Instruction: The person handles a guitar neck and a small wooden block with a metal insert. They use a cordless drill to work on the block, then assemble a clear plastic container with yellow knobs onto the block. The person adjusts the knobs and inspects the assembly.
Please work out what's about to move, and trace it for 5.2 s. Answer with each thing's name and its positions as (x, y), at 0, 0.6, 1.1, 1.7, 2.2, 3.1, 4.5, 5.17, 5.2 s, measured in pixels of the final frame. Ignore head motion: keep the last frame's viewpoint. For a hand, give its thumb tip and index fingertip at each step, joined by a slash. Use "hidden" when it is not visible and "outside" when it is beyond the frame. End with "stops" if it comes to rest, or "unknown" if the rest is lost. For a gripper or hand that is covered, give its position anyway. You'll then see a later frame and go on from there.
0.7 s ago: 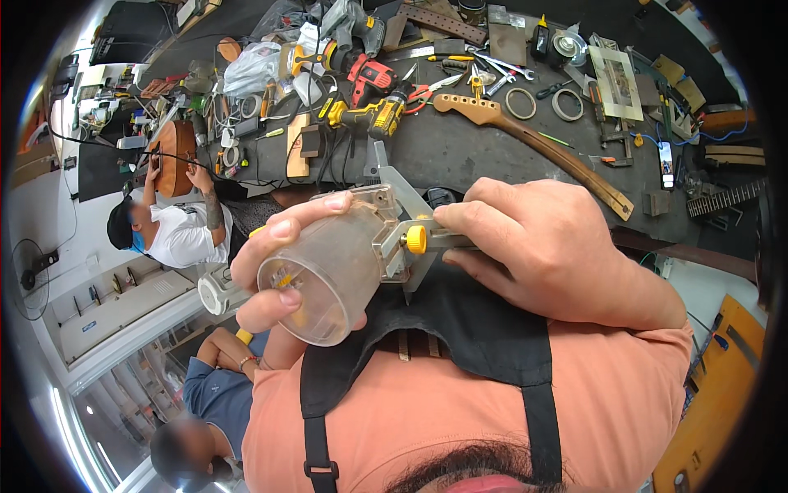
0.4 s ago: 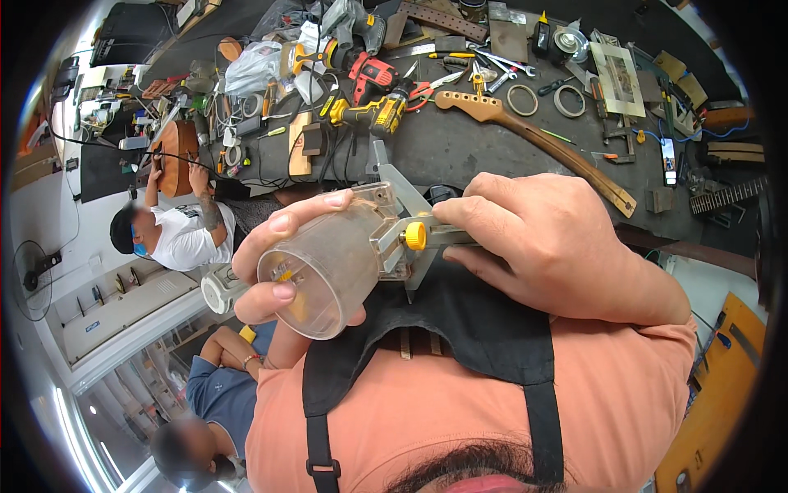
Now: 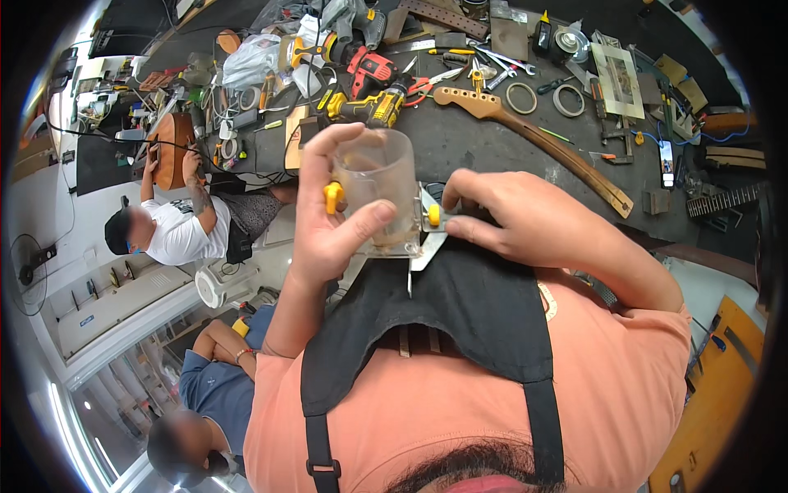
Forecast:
clear plastic router base with yellow knobs: (376, 194) (400, 209) (387, 209) (373, 204) (376, 195) (371, 207) (330, 186) (424, 216) (423, 215)
metal caliper: (432, 234) (435, 255) (437, 251) (417, 245) (426, 237) (412, 251) (469, 144) (456, 144) (456, 144)
left hand: (390, 210)/(355, 127) (417, 225)/(391, 146) (409, 231)/(380, 158) (389, 217)/(369, 146) (393, 207)/(369, 134) (386, 216)/(359, 144) (374, 199)/(271, 176) (444, 232)/(392, 204) (445, 232)/(392, 203)
right hand: (458, 231)/(463, 210) (452, 237)/(459, 213) (449, 221)/(454, 210) (426, 228)/(435, 213) (433, 225)/(438, 204) (426, 224)/(435, 214) (481, 147)/(481, 141) (440, 160)/(462, 190) (440, 169)/(462, 193)

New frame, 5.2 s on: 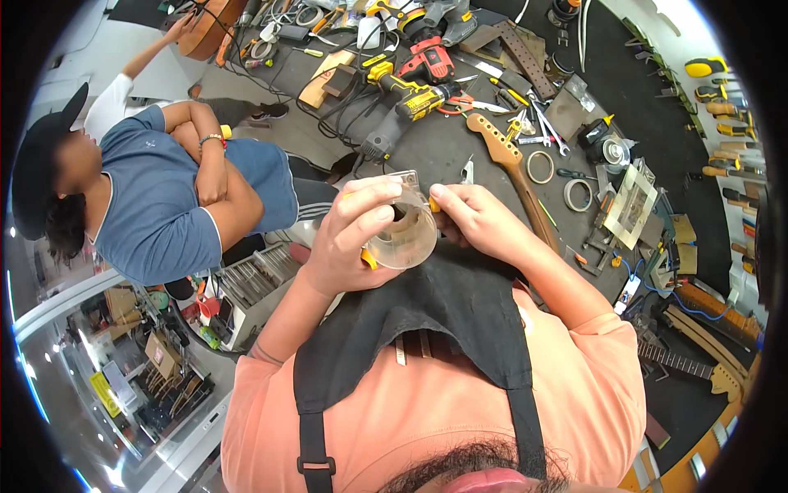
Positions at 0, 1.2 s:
clear plastic router base with yellow knobs: (400, 222) (366, 215)
left hand: (410, 247)/(387, 206) (383, 249)/(330, 153)
right hand: (438, 190)/(443, 219) (409, 241)/(415, 215)

